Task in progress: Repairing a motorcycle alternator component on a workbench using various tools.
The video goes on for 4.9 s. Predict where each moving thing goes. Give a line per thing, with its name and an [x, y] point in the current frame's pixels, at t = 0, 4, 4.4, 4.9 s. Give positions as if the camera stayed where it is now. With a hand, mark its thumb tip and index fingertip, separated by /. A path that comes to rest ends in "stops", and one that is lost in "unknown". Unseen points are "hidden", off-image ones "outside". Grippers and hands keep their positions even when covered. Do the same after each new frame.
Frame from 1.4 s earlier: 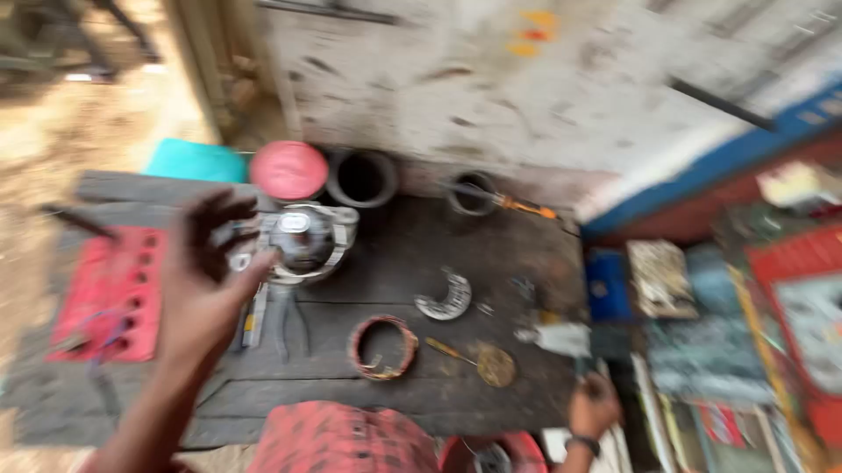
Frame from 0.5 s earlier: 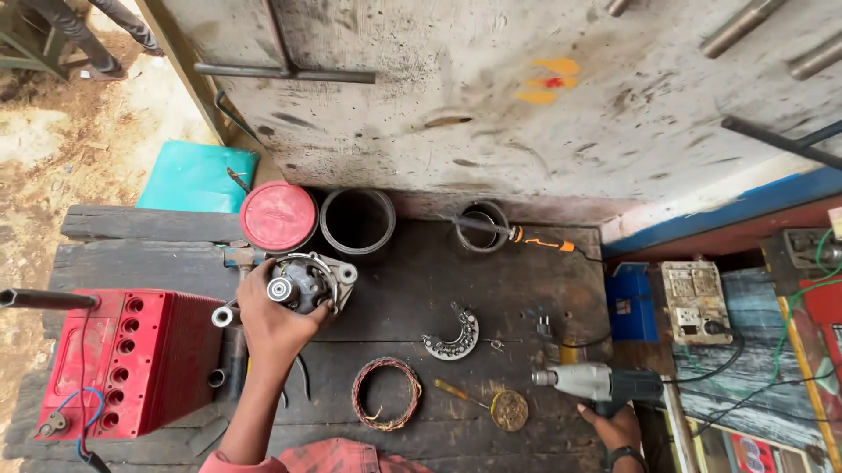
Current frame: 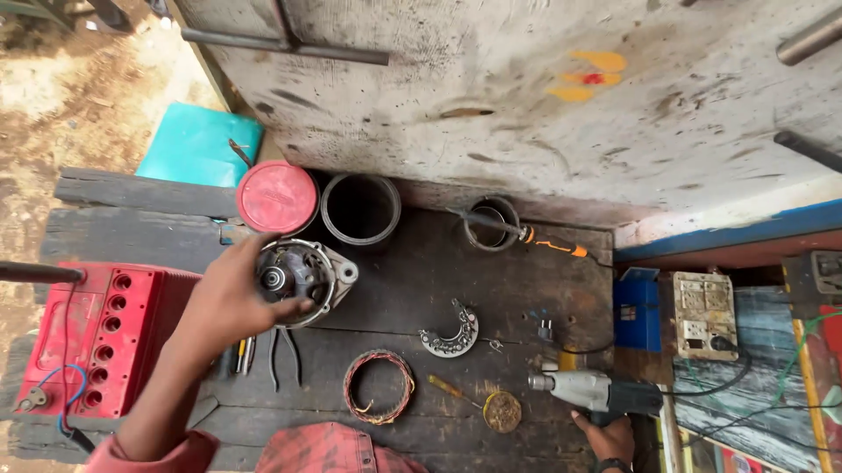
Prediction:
alternator housing with rotor and pulley: [300, 279] outside [484, 465] [505, 429]
left hand: [307, 305]/[274, 232] outside outside/[453, 450] [491, 461]/[475, 401]
right hand: [577, 411]/[605, 415] [627, 441]/[628, 433] [654, 439]/[636, 422] [692, 469]/[676, 428]

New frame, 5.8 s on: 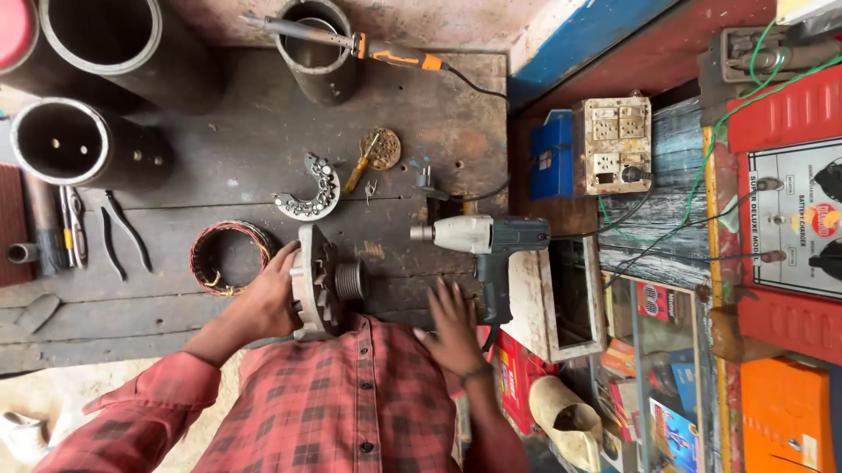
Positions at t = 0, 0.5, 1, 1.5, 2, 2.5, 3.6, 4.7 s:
alternator housing with rotor and pulley: [320, 281] [317, 276] [315, 284] [349, 274] [363, 270] [359, 261] [355, 266] [356, 269]
teal and silver impact wrench: [488, 242] [487, 238] [492, 232] [507, 285] [476, 278] [473, 257] [454, 266] [465, 278]
left hand: [301, 306]/[307, 251] [292, 300]/[299, 246] [315, 309]/[295, 259] [350, 293]/[340, 246] [352, 287]/[352, 243] [349, 278]/[358, 244] [345, 283]/[354, 250] [344, 286]/[354, 245]
right hand: [413, 325]/[429, 280] [473, 265]/[496, 261] [483, 271]/[482, 260] [501, 331]/[497, 311] [475, 332]/[470, 315] [477, 322]/[467, 279] [465, 316]/[452, 301] [470, 316]/[459, 298]

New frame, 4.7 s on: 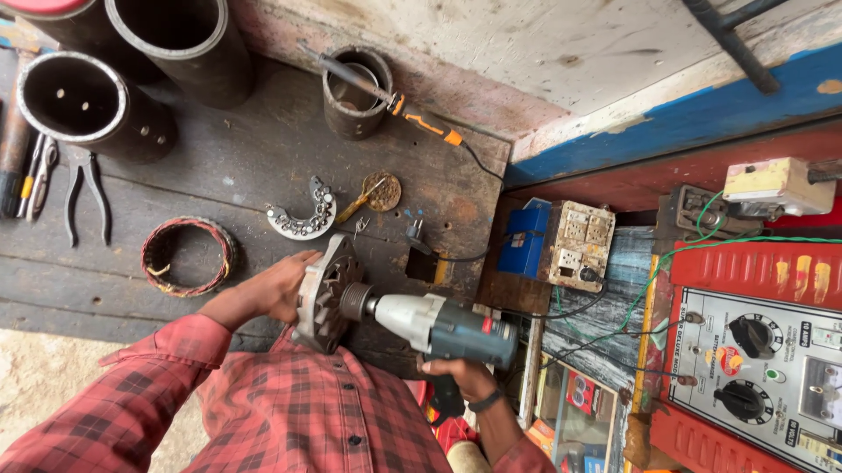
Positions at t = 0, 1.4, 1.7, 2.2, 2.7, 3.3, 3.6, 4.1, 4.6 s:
alternator housing with rotor and pulley: [330, 294] [321, 294] [319, 295] [309, 303] stops
teal and silver impact wrench: [442, 331] [434, 323] [432, 328] [422, 330] [423, 325] [418, 313] stops
left hand: [314, 308]/[334, 271] [311, 326]/[316, 265] [312, 322]/[317, 262] [303, 330]/[306, 270] [304, 323]/[302, 269] [302, 327]/[297, 269] [304, 322]/[293, 267] [302, 325]/[292, 270] [297, 331]/[290, 275]
right hand: [429, 364]/[420, 342] [415, 363]/[408, 355] [414, 365]/[406, 359] [408, 360]/[401, 347] [408, 360]/[399, 355] [401, 346]/[387, 342] [404, 345]/[390, 338] [411, 346]/[399, 344] [408, 343]/[393, 339]

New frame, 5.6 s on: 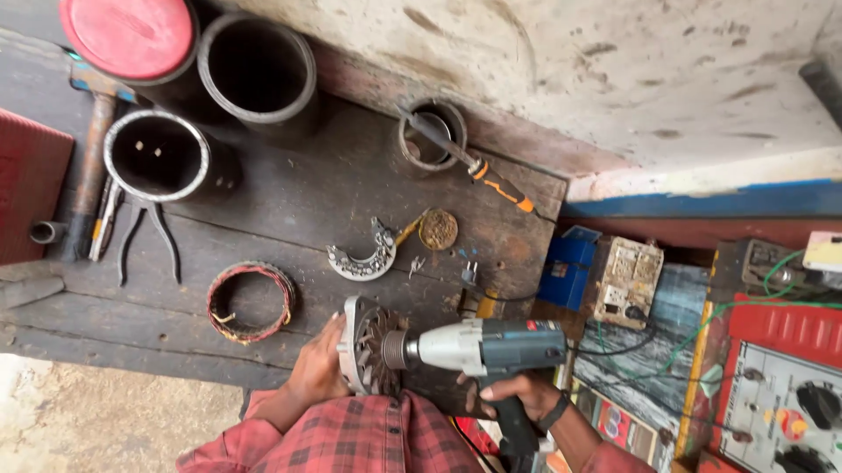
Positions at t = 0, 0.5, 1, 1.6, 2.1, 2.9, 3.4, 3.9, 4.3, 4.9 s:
teal and silver impact wrench: [488, 352] [486, 369] [486, 362] [485, 359] [490, 362] [494, 362] [503, 354] [525, 383] [486, 371] [495, 376]
left hand: [355, 374]/[351, 323] [359, 382]/[357, 331] [354, 378]/[352, 325] [357, 377]/[353, 326] [358, 376]/[354, 325] [369, 380]/[362, 326] stops
right hand: [491, 395]/[463, 382] [486, 413]/[459, 396] [487, 413]/[458, 394] [488, 404]/[471, 396] [497, 411]/[465, 387] [505, 409]/[474, 390] [520, 403]/[486, 384] [533, 426]/[499, 406] [490, 406]/[467, 394] [499, 370]/[501, 365]

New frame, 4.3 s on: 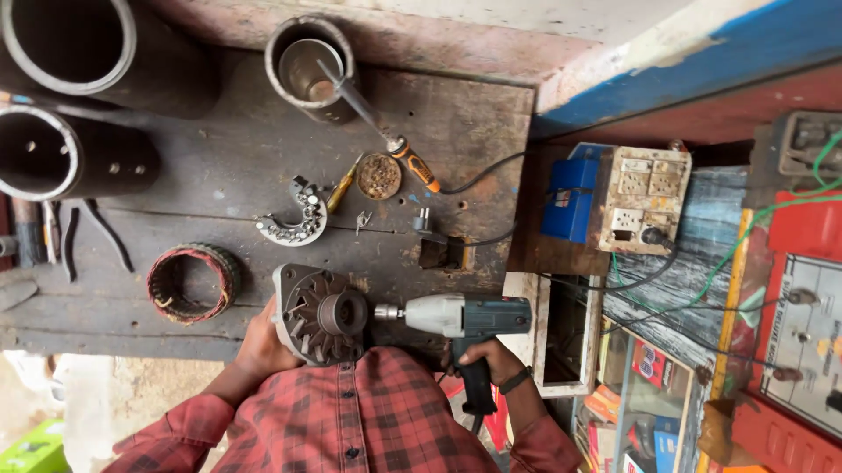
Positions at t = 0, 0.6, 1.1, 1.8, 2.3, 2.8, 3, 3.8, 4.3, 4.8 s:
alternator housing with rotor and pulley: [318, 313] [313, 316] [316, 312] [319, 314] [319, 315] [319, 313] [320, 312] [317, 313] [309, 329] [314, 312]
orange-handled soldering iron: [397, 147] [397, 147] [397, 139] [364, 50] [370, 59] [447, 181] [448, 186] [454, 168] [387, 75] [370, 63]
left hand: [315, 341]/[302, 293] [311, 338]/[296, 293] [311, 345]/[272, 289] [313, 348]/[277, 292] [313, 348]/[277, 293] [313, 346]/[278, 292] [313, 347]/[277, 292] [312, 347]/[275, 292] [308, 359]/[264, 301] [303, 337]/[280, 299]
right hand: [469, 359]/[447, 346] [454, 322]/[462, 315] [405, 171]/[420, 158] [415, 70]/[403, 31] [418, 82]/[402, 50] [497, 193]/[472, 168] [489, 198]/[473, 173] [495, 184]/[488, 156] [425, 96]/[419, 62] [413, 83]/[402, 47]

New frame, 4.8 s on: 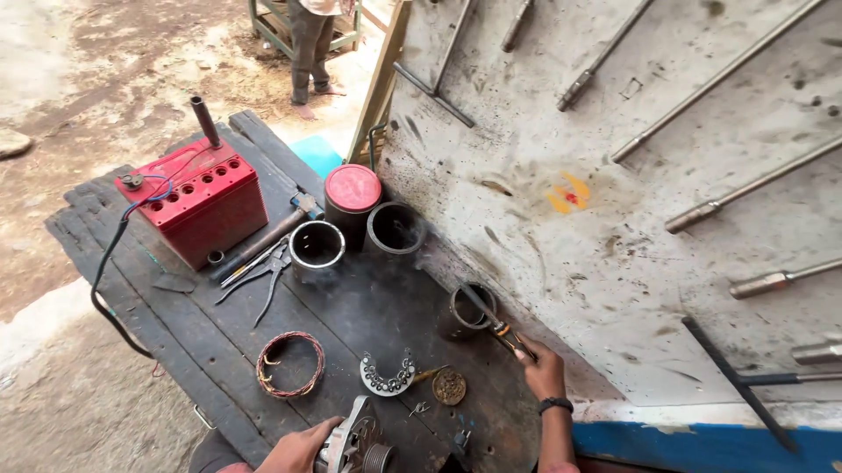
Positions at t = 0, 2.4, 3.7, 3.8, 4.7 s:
left hand: [331, 459]/[342, 416] outside/[355, 407] [353, 418]/[347, 402] [365, 431]/[355, 401] [358, 445]/[360, 389]

